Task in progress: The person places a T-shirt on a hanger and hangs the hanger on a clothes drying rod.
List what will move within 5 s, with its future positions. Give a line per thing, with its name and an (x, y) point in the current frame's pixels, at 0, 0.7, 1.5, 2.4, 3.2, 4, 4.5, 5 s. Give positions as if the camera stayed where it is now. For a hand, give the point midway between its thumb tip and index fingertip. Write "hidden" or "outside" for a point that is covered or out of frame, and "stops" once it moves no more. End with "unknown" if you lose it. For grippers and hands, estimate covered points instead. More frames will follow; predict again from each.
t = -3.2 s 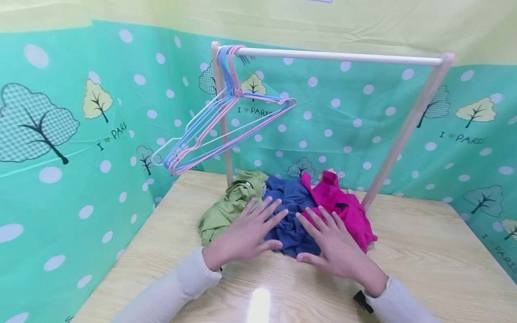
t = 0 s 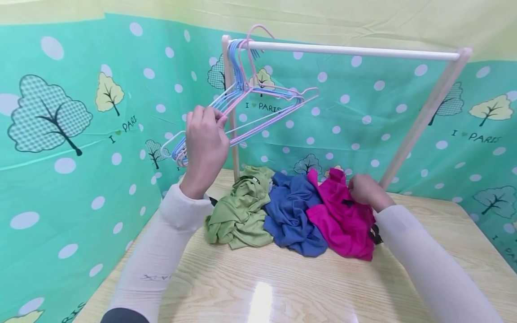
pink wire hanger: (254, 108) (275, 132) (284, 149) (284, 160) (294, 169) stops
magenta T-shirt: (341, 216) (342, 215) (343, 216) (340, 213) (343, 212) (341, 205) (339, 205) (339, 210)
left hand: (220, 118) (239, 143) (249, 159) (249, 166) (260, 174) (269, 180) (266, 176) (264, 177)
right hand: (351, 195) (350, 183) (340, 197) (342, 182) (353, 172) (352, 161) (336, 154) (348, 167)

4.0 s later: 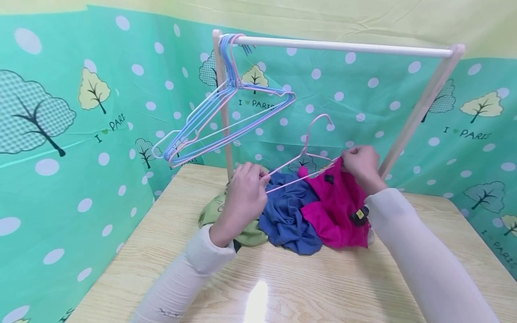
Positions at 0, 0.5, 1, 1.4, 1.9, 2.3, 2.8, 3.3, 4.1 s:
pink wire hanger: (296, 168) (293, 165) (292, 168) (284, 165) (286, 167) (287, 167) (285, 165) (291, 169) (298, 169)
left hand: (263, 179) (260, 175) (258, 176) (250, 175) (252, 176) (252, 176) (249, 174) (255, 178) (264, 181)
right hand: (347, 159) (330, 152) (342, 164) (335, 181) (346, 172) (343, 167) (344, 173) (352, 160) (333, 157)

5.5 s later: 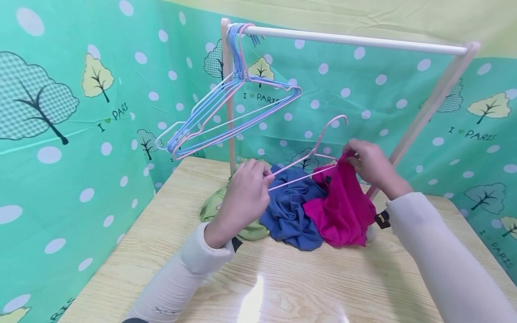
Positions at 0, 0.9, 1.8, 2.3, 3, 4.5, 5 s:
pink wire hanger: (301, 167) (303, 165) (311, 169) (303, 166) (284, 159) (306, 166) (306, 167)
magenta T-shirt: (341, 205) (342, 202) (344, 195) (345, 193) (345, 193) (349, 198) (353, 193)
left hand: (266, 179) (266, 178) (276, 185) (264, 177) (239, 171) (263, 178) (262, 180)
right hand: (344, 156) (350, 149) (350, 136) (356, 135) (361, 134) (358, 144) (383, 129)

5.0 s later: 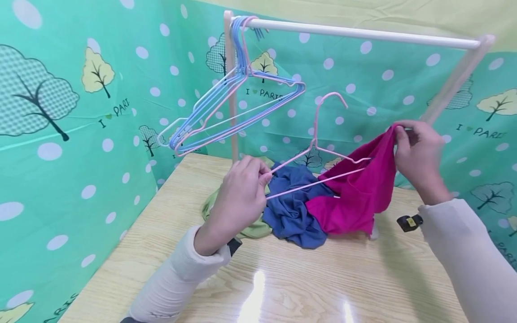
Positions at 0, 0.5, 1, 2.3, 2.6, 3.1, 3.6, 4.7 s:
magenta T-shirt: (358, 191) (356, 195) (358, 193) (356, 198) (355, 200) (356, 200) (355, 198) (342, 198)
left hand: (265, 178) (269, 178) (264, 174) (274, 180) (271, 178) (267, 175) (267, 174) (276, 179)
right hand: (390, 126) (369, 141) (383, 137) (370, 150) (371, 160) (370, 158) (380, 156) (333, 146)

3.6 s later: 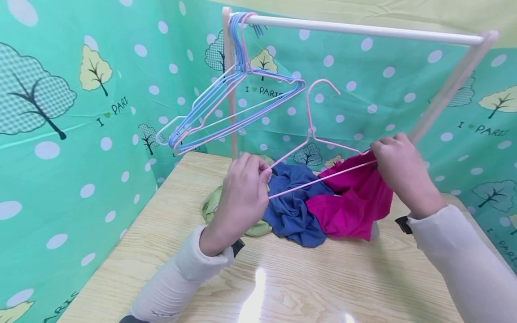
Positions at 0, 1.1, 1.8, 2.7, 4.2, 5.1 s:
pink wire hanger: (311, 160) (311, 162) (316, 162) (325, 159) (409, 139) (414, 140)
magenta T-shirt: (355, 196) (342, 197) (345, 201) (347, 194) (346, 186) (342, 188)
left hand: (266, 172) (275, 178) (276, 181) (325, 205) (323, 209) (309, 201)
right hand: (380, 154) (333, 144) (342, 148) (343, 138) (381, 127) (386, 134)

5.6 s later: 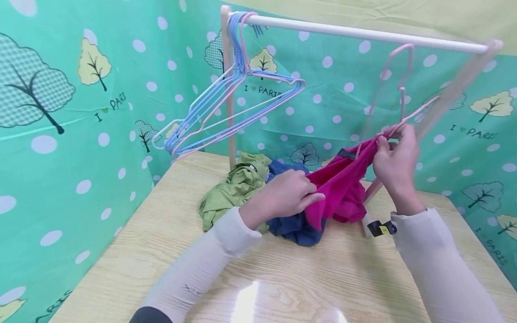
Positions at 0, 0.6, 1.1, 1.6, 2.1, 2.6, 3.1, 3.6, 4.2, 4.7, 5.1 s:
pink wire hanger: (386, 121) (371, 130) (358, 134) (346, 137) (337, 149) (341, 144) (337, 155) (339, 156) (331, 166) (329, 159) (324, 154)
magenta T-shirt: (339, 185) (337, 185) (337, 183) (324, 180) (322, 187) (322, 182) (306, 177) (307, 173) (305, 183) (314, 179) (309, 178)
left hand: (312, 202) (315, 189) (313, 181) (297, 157) (299, 157) (286, 154) (267, 128) (264, 109) (269, 133) stops
right hand: (382, 133) (377, 134) (374, 133) (365, 138) (354, 134) (369, 123) (372, 136) (372, 142) (353, 152) (345, 134) (343, 128)

